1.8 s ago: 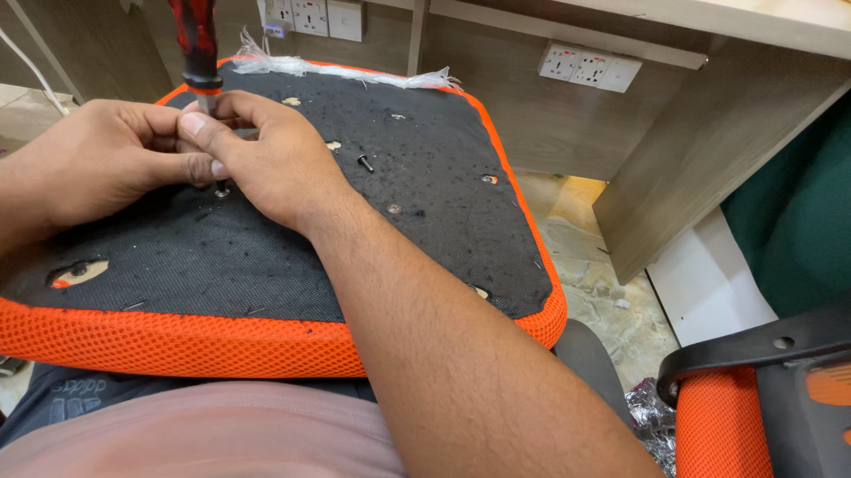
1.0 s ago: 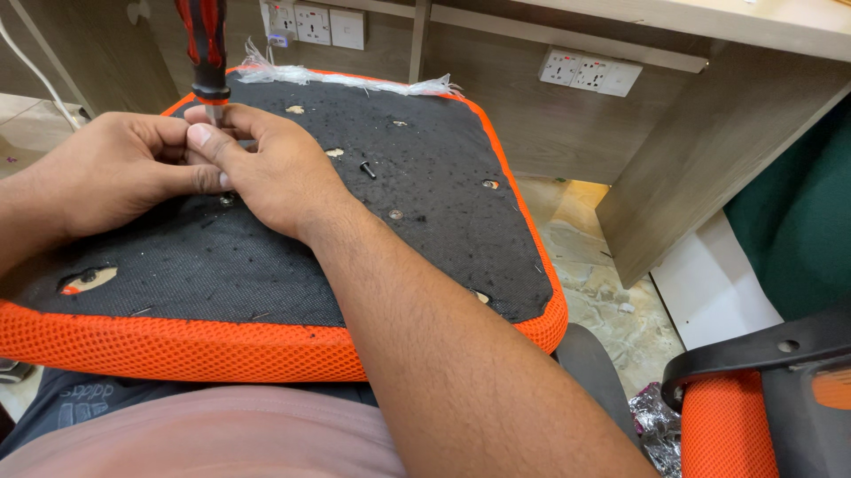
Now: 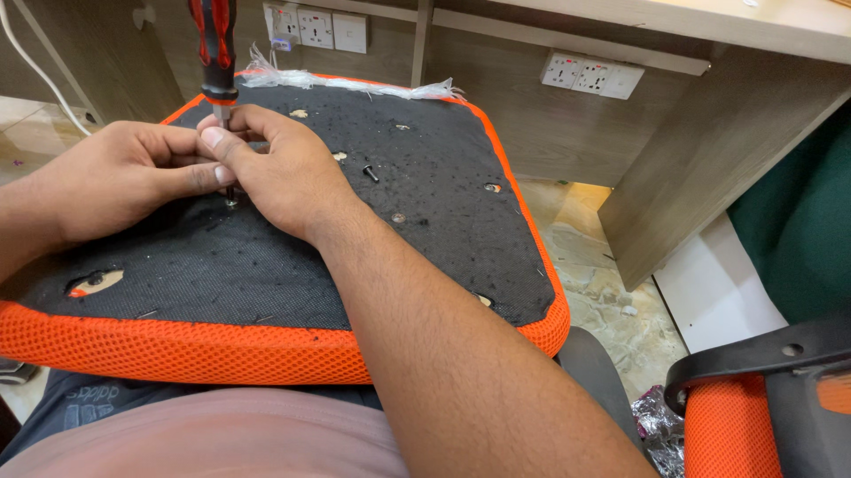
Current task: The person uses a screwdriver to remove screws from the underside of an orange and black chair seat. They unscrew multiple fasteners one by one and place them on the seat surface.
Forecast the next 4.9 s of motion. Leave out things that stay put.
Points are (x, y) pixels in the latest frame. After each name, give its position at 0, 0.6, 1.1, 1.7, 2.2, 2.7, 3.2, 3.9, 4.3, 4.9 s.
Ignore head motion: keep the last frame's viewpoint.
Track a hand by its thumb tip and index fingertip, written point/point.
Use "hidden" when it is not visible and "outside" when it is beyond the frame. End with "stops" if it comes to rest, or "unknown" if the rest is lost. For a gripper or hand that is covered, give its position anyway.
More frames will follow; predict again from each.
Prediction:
red and black screwdriver: (219, 86) (229, 85) (223, 85) (222, 85) (227, 85) (235, 82) (246, 82) (305, 82) (319, 86) (303, 77)
left hand: (222, 176)/(238, 170) (238, 183)/(230, 187) (236, 179)/(232, 178) (230, 184)/(227, 187) (240, 182)/(233, 184) (244, 183)/(233, 184) (238, 187)/(241, 188) (248, 209)/(208, 216) (251, 202)/(227, 202) (237, 208)/(198, 213)
right hand: (211, 136)/(217, 134) (211, 137)/(216, 120) (205, 138)/(207, 127) (210, 139)/(208, 126) (212, 137)/(213, 127) (212, 129)/(216, 129) (216, 130)/(222, 134) (266, 123)/(269, 140) (288, 120)/(287, 138) (290, 111)/(293, 143)

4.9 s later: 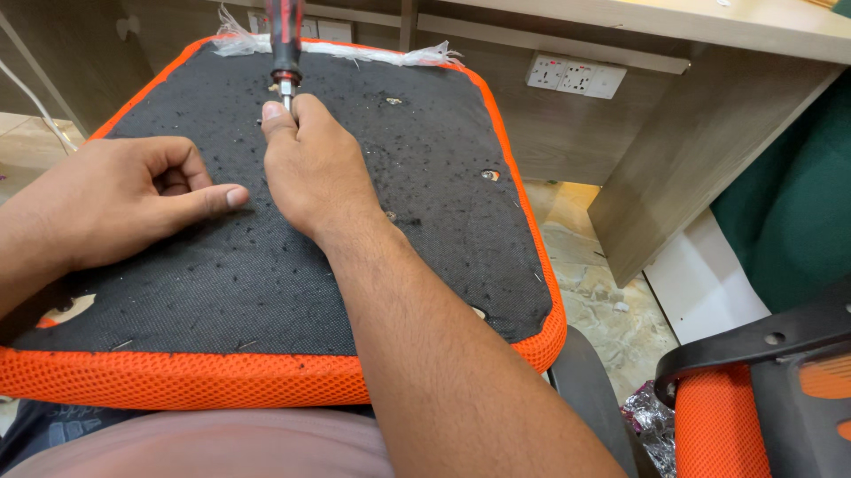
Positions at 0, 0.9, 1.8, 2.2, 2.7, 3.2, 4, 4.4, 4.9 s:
red and black screwdriver: (286, 69) (197, 147) (198, 147) (198, 149) (177, 149) (191, 150) stops
left hand: (221, 208)/(180, 213) (177, 171)/(178, 135) (176, 176)/(176, 134) (179, 178)/(177, 136) (174, 181)/(173, 138) (177, 187)/(174, 138) (176, 180)/(174, 140) (177, 181)/(176, 139) (187, 174)/(171, 142)
right hand: (272, 106)/(277, 139) (173, 208)/(195, 201) (187, 215)/(206, 208) (189, 205)/(183, 195) (166, 198)/(187, 172) (141, 220)/(166, 216) (176, 219)/(200, 201) (186, 203)/(183, 199) (188, 203)/(187, 178)

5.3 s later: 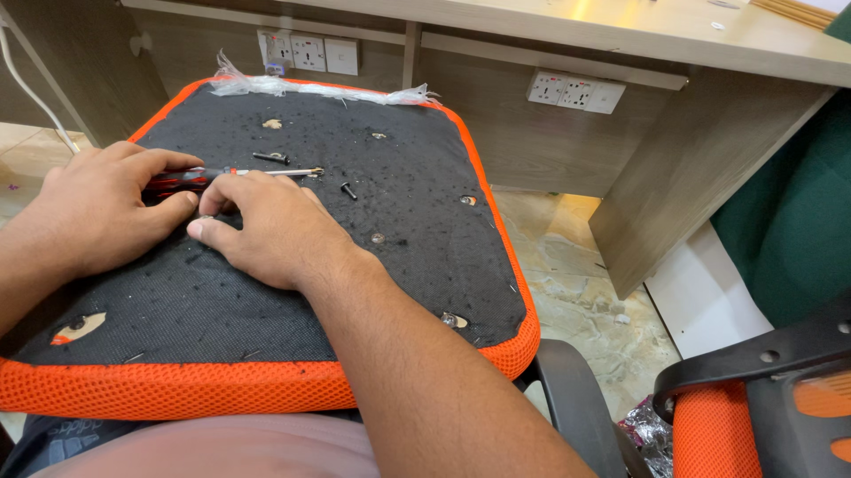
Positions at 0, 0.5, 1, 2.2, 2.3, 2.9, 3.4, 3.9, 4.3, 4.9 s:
red and black screwdriver: (207, 175) (210, 174) (209, 175) (210, 174) (195, 175) (195, 177) (222, 180) (223, 180) (221, 179) (159, 182)
dark metal screw: (206, 219) (207, 221) (209, 222) (212, 229) (212, 229) hidden hidden (305, 229) stops
right hand: (197, 231)/(212, 221) (203, 227)/(193, 196) (202, 225)/(197, 214) (198, 228)/(191, 215) (201, 226)/(183, 205) (203, 215)/(199, 203) (285, 199)/(299, 177) (329, 189)/(366, 179) (317, 203)/(326, 196) (178, 214)/(175, 197)

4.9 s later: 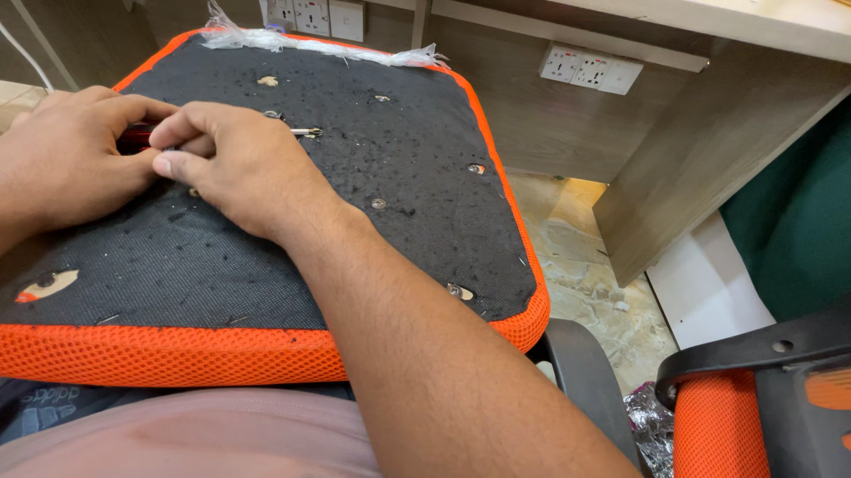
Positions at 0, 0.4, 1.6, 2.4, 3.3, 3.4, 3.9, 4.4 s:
red and black screwdriver: (144, 134) (152, 136) (176, 135) (193, 134) (194, 135) (193, 135) (187, 133) (195, 135)
right hand: (163, 166)/(159, 148) (164, 194)/(176, 175) (174, 191)/(189, 186) (167, 192)/(174, 174) (165, 190)/(173, 180) (179, 198)/(206, 199) (165, 182)/(171, 162) (168, 186)/(170, 178)

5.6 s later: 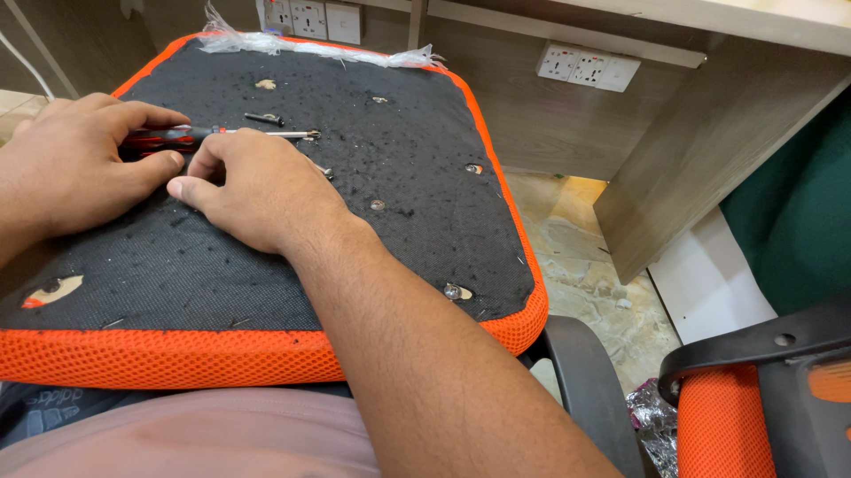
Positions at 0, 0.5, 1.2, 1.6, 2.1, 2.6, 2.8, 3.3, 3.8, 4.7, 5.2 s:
right hand: (186, 193)/(204, 194) (182, 189)/(178, 174) (176, 187)/(180, 169) (182, 188)/(177, 174) (188, 196)/(200, 189) (186, 194)/(198, 184) (188, 190)/(190, 182) (187, 198)/(202, 189) (188, 190)/(182, 178) (186, 198)/(197, 189) (186, 197)/(193, 188)

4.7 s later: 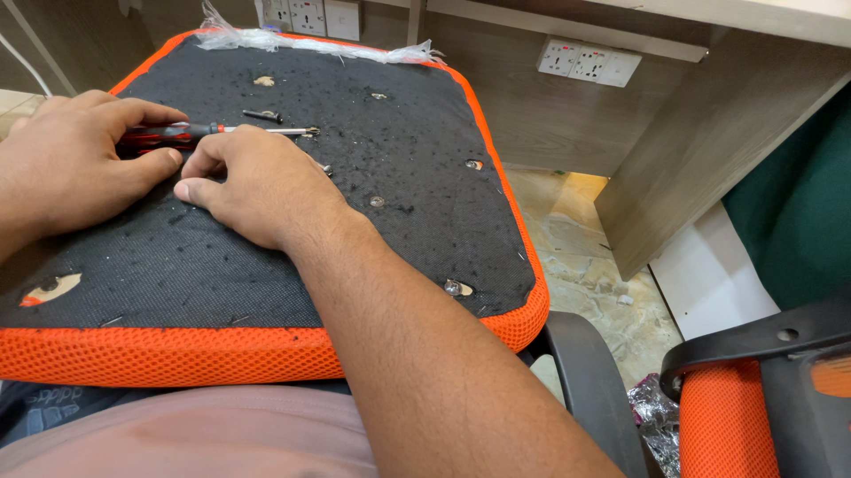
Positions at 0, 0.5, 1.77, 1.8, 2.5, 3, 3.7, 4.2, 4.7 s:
right hand: (181, 193)/(193, 184) (182, 192)/(188, 183) (180, 187)/(175, 176) (181, 186)/(168, 175) (180, 188)/(180, 174) (184, 194)/(190, 186) (184, 194)/(193, 185) (186, 187)/(203, 186) (185, 188)/(179, 181)

